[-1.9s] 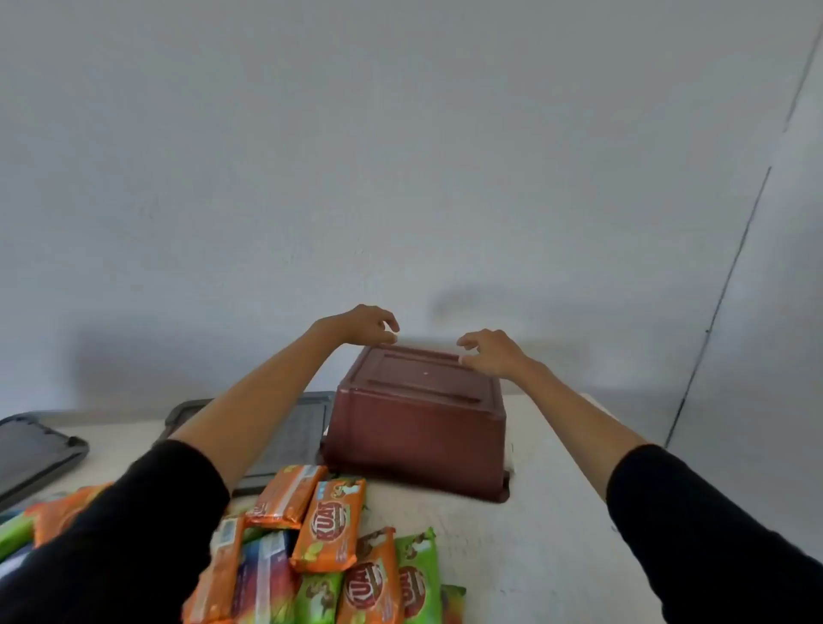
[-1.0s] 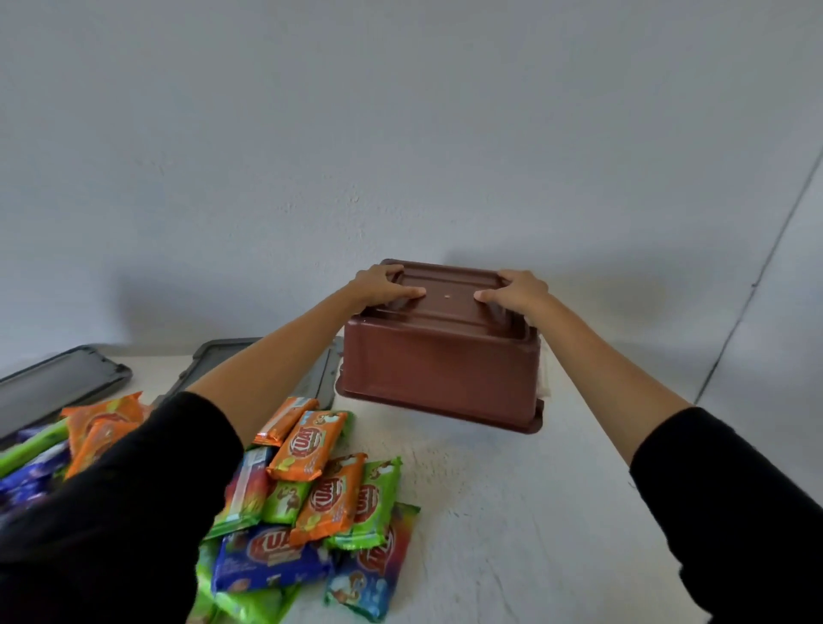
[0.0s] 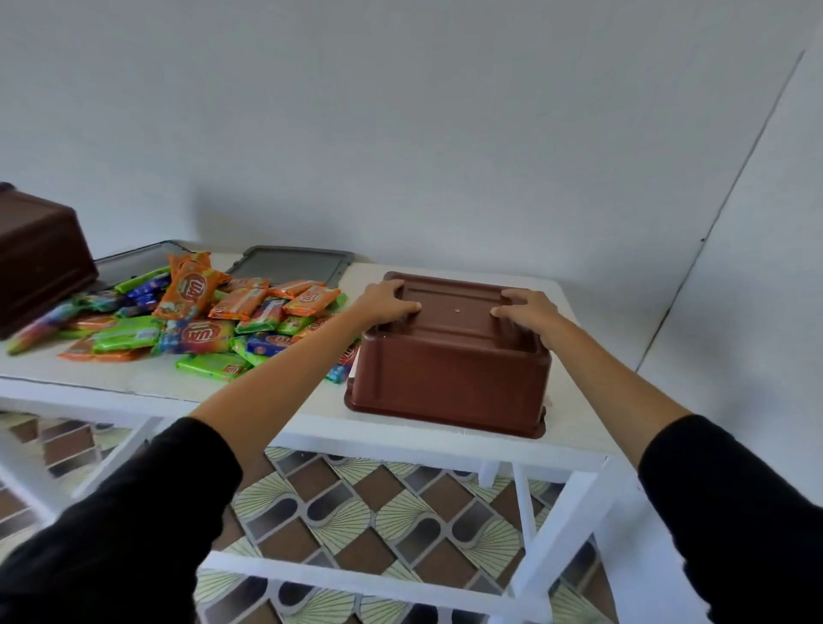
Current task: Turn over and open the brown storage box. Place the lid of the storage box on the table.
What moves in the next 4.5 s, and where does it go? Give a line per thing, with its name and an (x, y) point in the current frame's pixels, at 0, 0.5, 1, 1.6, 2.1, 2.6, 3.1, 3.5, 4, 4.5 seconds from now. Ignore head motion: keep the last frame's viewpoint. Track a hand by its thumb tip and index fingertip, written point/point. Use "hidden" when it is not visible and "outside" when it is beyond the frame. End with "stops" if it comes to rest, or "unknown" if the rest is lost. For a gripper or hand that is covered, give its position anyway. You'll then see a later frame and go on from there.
brown storage box: (450, 356) (458, 352) (463, 293) (466, 342) (473, 323) (468, 338) (467, 338) (464, 338) (463, 356) (463, 356)
left hand: (419, 302)/(401, 279) (401, 397)/(372, 348) (408, 284)/(395, 255) (397, 246)/(396, 251) (410, 305)/(387, 253) (411, 309)/(406, 263) (406, 279)/(392, 273) (405, 306)/(408, 280) (421, 265)/(421, 250) (312, 220)/(308, 214)
right hand: (491, 309)/(500, 292) (509, 395)/(553, 348) (523, 302)/(534, 273) (547, 287)/(582, 250) (544, 304)/(568, 272) (521, 325)/(532, 286) (525, 319)/(532, 285) (522, 323)/(518, 295) (483, 271)/(480, 249) (356, 226)/(352, 210)

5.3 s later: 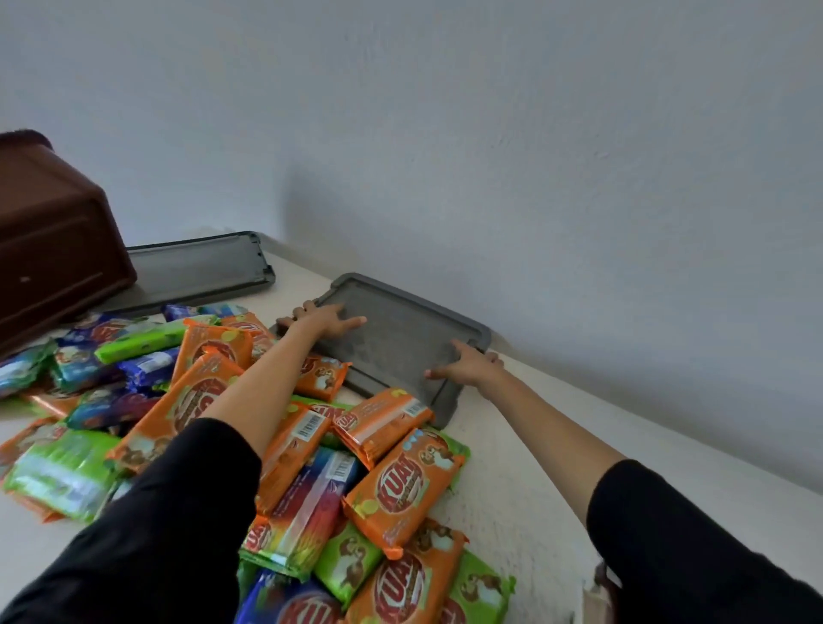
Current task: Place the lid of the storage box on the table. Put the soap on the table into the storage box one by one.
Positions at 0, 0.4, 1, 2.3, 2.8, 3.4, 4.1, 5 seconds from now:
gray plastic lid: (388, 345) (393, 329) (734, 285) (781, 403) (797, 424) stops
orange soap packet: (180, 412) (180, 412) (180, 412) (180, 412) (180, 412) (180, 412) (220, 402) (208, 435)
orange soap packet: (382, 422) (382, 422) (382, 422) (382, 422) (382, 422) (381, 424) (380, 427) (414, 440)
left hand: (370, 320)/(339, 311) (364, 287)/(340, 271) (639, 278)/(612, 168) (667, 379)/(674, 293) (497, 342)/(493, 304) (200, 479)/(156, 404) (257, 423)/(200, 357) (242, 454)/(215, 386)
right hand: (421, 372)/(455, 339) (441, 325)/(476, 302) (776, 331)/outside outside (638, 368)/(661, 283) (302, 435)/(300, 382) (364, 428)/(373, 381) (422, 452)/(377, 405)

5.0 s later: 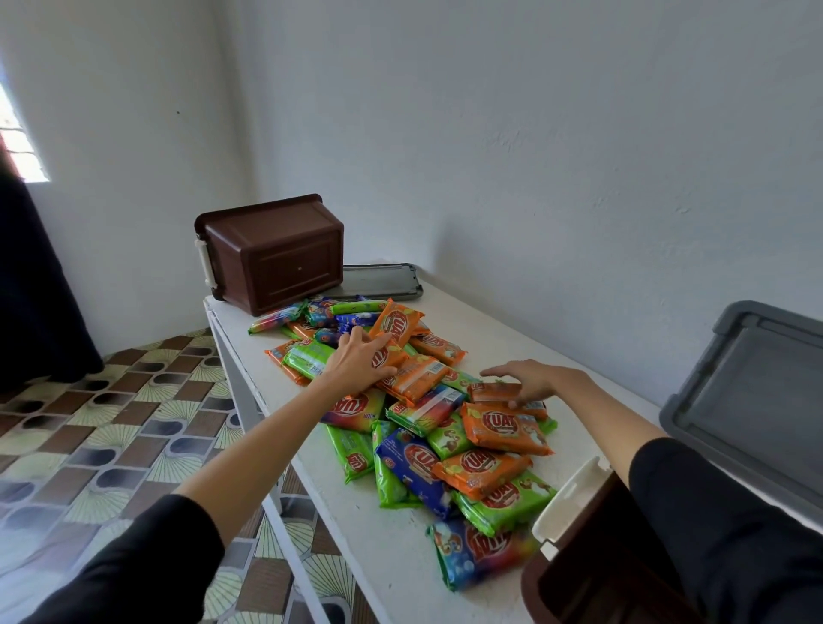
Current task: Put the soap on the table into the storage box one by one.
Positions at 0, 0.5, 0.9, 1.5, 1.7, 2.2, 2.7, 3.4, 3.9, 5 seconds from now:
orange soap packet: (379, 358) (387, 359) (391, 366) (518, 355) (599, 403) (729, 578) outside (673, 623) (671, 609) (671, 609)
orange soap packet: (504, 395) (512, 388) (508, 389) (632, 375) (752, 475) outside outside outside outside outside
left hand: (399, 366)/(390, 329) (408, 364)/(395, 327) (416, 376)/(412, 337) (539, 375)/(561, 338) (625, 435)/(661, 395) outside outside outside (484, 394)/(494, 386) (350, 436)/(366, 385)
right hand: (509, 406)/(481, 372) (503, 398)/(496, 361) (499, 403)/(481, 359) (610, 385)/(607, 319) (711, 469)/(725, 380) outside outside outside (560, 438)/(565, 407) (452, 500)/(495, 437)

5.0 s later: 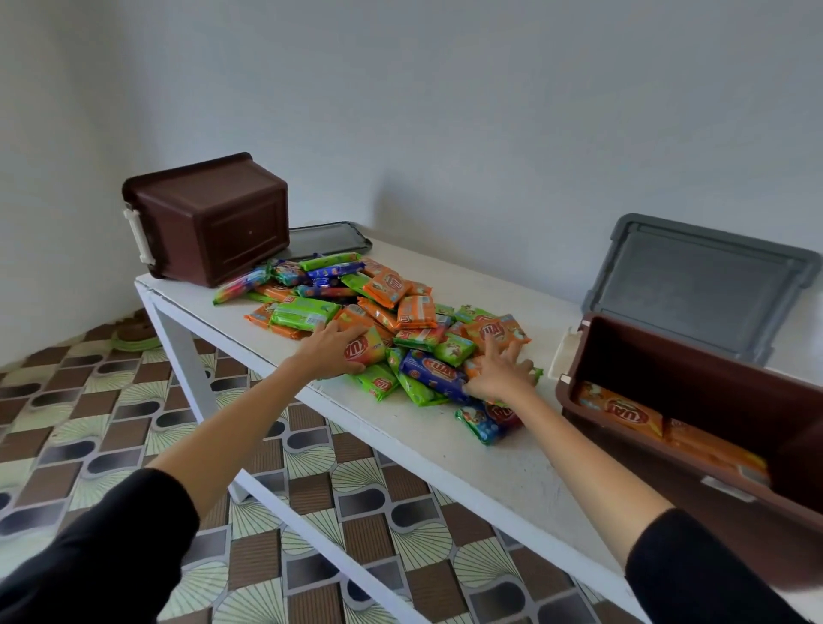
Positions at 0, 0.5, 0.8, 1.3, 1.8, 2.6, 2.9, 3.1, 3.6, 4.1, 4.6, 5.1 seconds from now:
rainbow soap packet: (354, 347) (350, 353) (388, 302) (609, 326) (650, 411) (635, 408) stops
orange soap packet: (481, 372) (479, 383) (486, 302) (714, 361) (720, 440) (729, 448) stops
green soap packet: (375, 380) (375, 380) (375, 380) (375, 380) (375, 380) (375, 380) (375, 380) (375, 380) (375, 380) (355, 396) (334, 347) (502, 298)
blue soap packet: (435, 373) (435, 373) (435, 373) (435, 373) (435, 373) (435, 373) (435, 373) (435, 373) (430, 370) (423, 380) (436, 373) (642, 327)
left hand: (366, 366)/(366, 323) (371, 369)/(368, 322) (407, 324)/(417, 271) (620, 353)/(646, 303) (646, 428)/(678, 397) (658, 345)/(660, 340) (517, 284)/(521, 281) (433, 309)/(433, 304) (382, 356)/(376, 343) (378, 420)/(377, 365) (354, 363)/(363, 321) (518, 323)/(533, 277)
right hand: (469, 388)/(489, 336) (468, 395)/(467, 350) (482, 321)/(485, 274) (699, 388)/(683, 316) (718, 444)/(696, 406) (675, 385)/(675, 362) (553, 318)/(548, 294) (476, 335)/(468, 314) (421, 388)/(425, 351) (404, 385)/(413, 344) (407, 374)/(416, 331) (601, 329)/(596, 281)

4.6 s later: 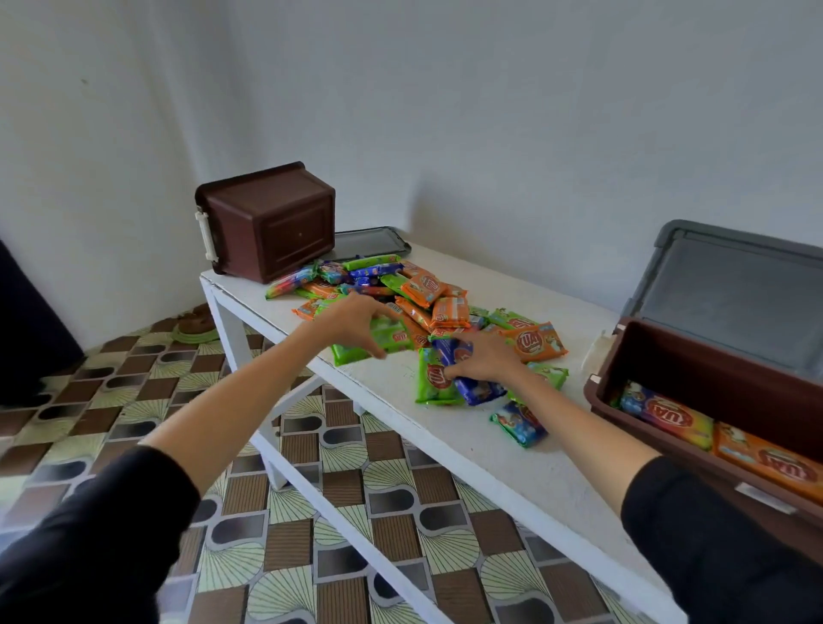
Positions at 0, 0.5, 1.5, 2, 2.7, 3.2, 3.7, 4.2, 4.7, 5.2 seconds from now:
green soap packet: (373, 340) (536, 299) (678, 409) (665, 405) (665, 405) (665, 405) (665, 405) (665, 405) hidden hidden
blue soap packet: (467, 368) (679, 329) (787, 444) (785, 450) (785, 450) (785, 450) (785, 450) (785, 450) hidden hidden
green soap packet: (437, 377) (437, 377) (437, 377) (437, 377) (440, 385) (430, 391) (426, 392) (524, 301) (693, 398) (689, 401)
green soap packet: (547, 377) (547, 377) hidden hidden (544, 379) (505, 396) (494, 387) (646, 294) (799, 435) (782, 435)
left hand: (390, 355)/(400, 317) (548, 323)/(566, 279) (676, 428)/(714, 404) (695, 368)/(704, 361) (473, 386)/(433, 331) (425, 414)/(456, 369) (440, 403)/(449, 366) (534, 322)/(555, 284) (673, 409)/(725, 399) (668, 419)/(717, 394)
right hand: (440, 369)/(450, 330) (635, 332)/(632, 285) (754, 464)/(735, 409) (722, 408)/(722, 390) (489, 377)/(508, 363) (502, 408)/(488, 362) (482, 400)/(480, 357) (614, 301)/(621, 254) (779, 459)/(756, 400) (764, 461)/(760, 399)

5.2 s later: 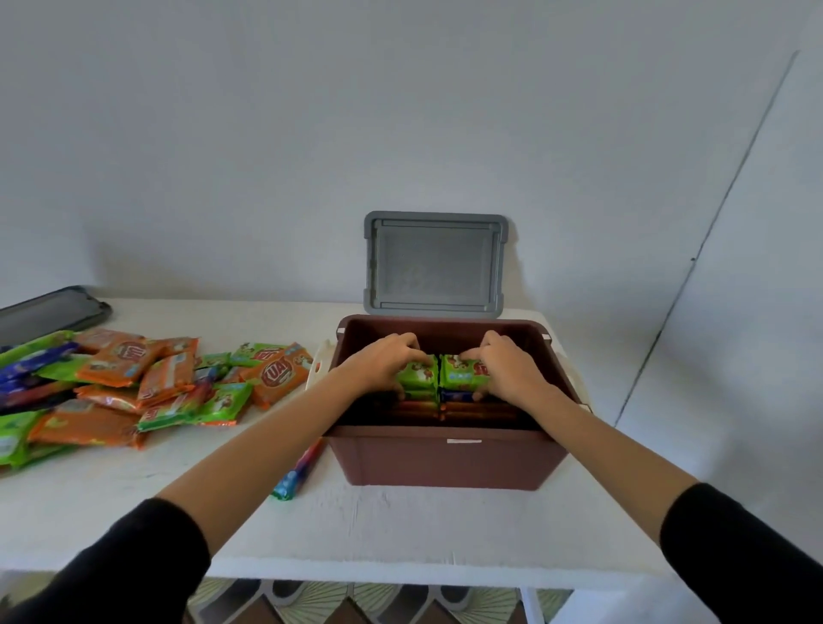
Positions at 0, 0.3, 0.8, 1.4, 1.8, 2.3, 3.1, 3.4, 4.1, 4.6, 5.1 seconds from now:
green soap packet: (409, 374) (406, 374) (382, 377) (382, 377) (382, 377) (382, 377) (382, 377) (382, 377) hidden hidden hidden
orange soap packet: (167, 378) (167, 378) (167, 377) (166, 375) (172, 385) (174, 424) (162, 342) (338, 328) (409, 364) (415, 364) (403, 361)
rainbow soap packet: (297, 471) (297, 471) (297, 471) (291, 445) (267, 480) (266, 484) (317, 312) (436, 313) (472, 367) stops
left hand: (406, 394)/(432, 355) (411, 391)/(429, 357) (282, 322)/(289, 311) (205, 386)/(198, 361) (159, 389)/(178, 396) (197, 419)/(175, 376) (186, 351)/(183, 297) (356, 354)/(367, 300) (414, 370)/(427, 347) (432, 373)/(438, 346) (326, 301)/(329, 291)
right hand: (473, 395)/(458, 346) (458, 387)/(457, 352) (315, 345)/(305, 318) (249, 480)/(262, 446) (252, 485)/(234, 458) (251, 489)/(230, 451) (277, 313)/(277, 268) (407, 325)/(393, 284) (467, 382)/(454, 343) (460, 380)/(452, 344) (381, 317)/(370, 289)

